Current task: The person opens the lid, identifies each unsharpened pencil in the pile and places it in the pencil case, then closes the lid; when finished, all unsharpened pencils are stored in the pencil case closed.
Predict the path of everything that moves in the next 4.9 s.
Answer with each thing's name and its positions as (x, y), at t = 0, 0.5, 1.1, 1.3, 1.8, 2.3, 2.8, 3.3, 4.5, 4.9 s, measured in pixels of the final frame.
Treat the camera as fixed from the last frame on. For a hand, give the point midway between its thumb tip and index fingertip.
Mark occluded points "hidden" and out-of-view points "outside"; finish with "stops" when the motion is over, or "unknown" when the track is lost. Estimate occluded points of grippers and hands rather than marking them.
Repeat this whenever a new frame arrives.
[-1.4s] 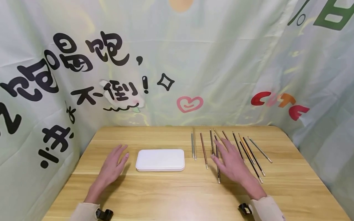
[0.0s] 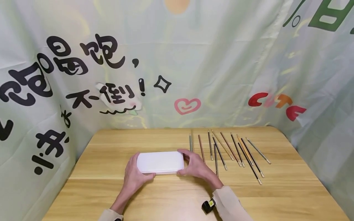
white pencil case: (160, 163) (160, 162) (160, 161) (159, 158) (160, 153) stops
right hand: (180, 163) (179, 162) (183, 148) (185, 143) (184, 137) (183, 138) (183, 139) (185, 140) (251, 147) (260, 156)

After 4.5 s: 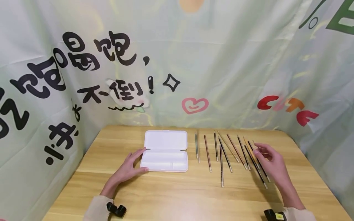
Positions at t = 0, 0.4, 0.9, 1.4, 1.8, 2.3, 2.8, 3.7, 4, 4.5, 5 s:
blue striped pencil: (258, 160) (258, 160) (258, 157) (251, 149) (232, 149) (203, 153) (177, 150) (164, 160) stops
right hand: (258, 149) (266, 159) (266, 165) (259, 159) (242, 158) (214, 156) (188, 152) (174, 158) (179, 155) (202, 156) (240, 156)

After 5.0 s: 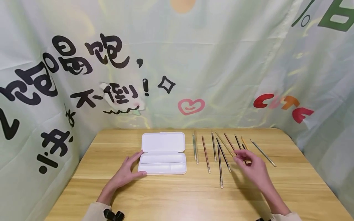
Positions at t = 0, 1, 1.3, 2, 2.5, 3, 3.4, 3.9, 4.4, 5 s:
black pencil: (253, 165) (250, 163) (250, 162) (228, 151) (205, 151) (185, 150) (169, 152) (163, 158) (162, 162) (163, 162)
right hand: (238, 156) (261, 176) (261, 175) (242, 160) (219, 157) (200, 156) (184, 155) (176, 159) (175, 160) (185, 156)

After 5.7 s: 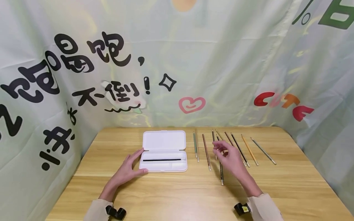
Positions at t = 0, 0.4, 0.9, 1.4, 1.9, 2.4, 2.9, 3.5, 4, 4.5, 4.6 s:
red striped pencil: (230, 141) (230, 141) (230, 141) (236, 148) (234, 144) (220, 145) (203, 151) (180, 149) (168, 151) (164, 157) (164, 158)
right hand: (217, 148) (234, 144) (241, 151) (242, 157) (242, 152) (231, 153) (216, 155) (194, 152) (180, 152) (176, 156) (176, 157)

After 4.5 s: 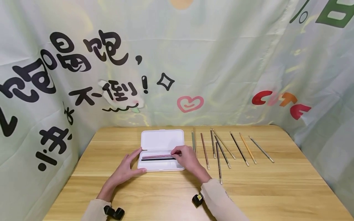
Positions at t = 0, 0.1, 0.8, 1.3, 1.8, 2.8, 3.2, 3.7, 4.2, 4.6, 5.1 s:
blue striped pencil: (218, 162) (218, 162) (218, 162) (219, 162) (219, 163) (221, 160) (215, 152) (196, 155) (177, 149) (167, 152) (164, 154)
right hand: (174, 156) (175, 156) (186, 152) (210, 153) (222, 164) (228, 166) (223, 164) (208, 161) (190, 153) (180, 153) (175, 154)

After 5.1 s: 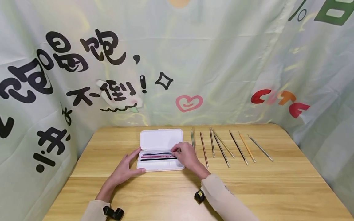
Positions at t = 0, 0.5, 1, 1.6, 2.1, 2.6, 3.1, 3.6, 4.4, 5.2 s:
red striped pencil: (204, 150) (204, 150) (204, 150) (204, 150) (203, 151) (202, 152) (200, 150) (187, 149) (166, 155) (160, 156)
right hand: (174, 154) (175, 152) (189, 148) (207, 149) (207, 158) (208, 159) (210, 159) (201, 157) (180, 153) (180, 151)

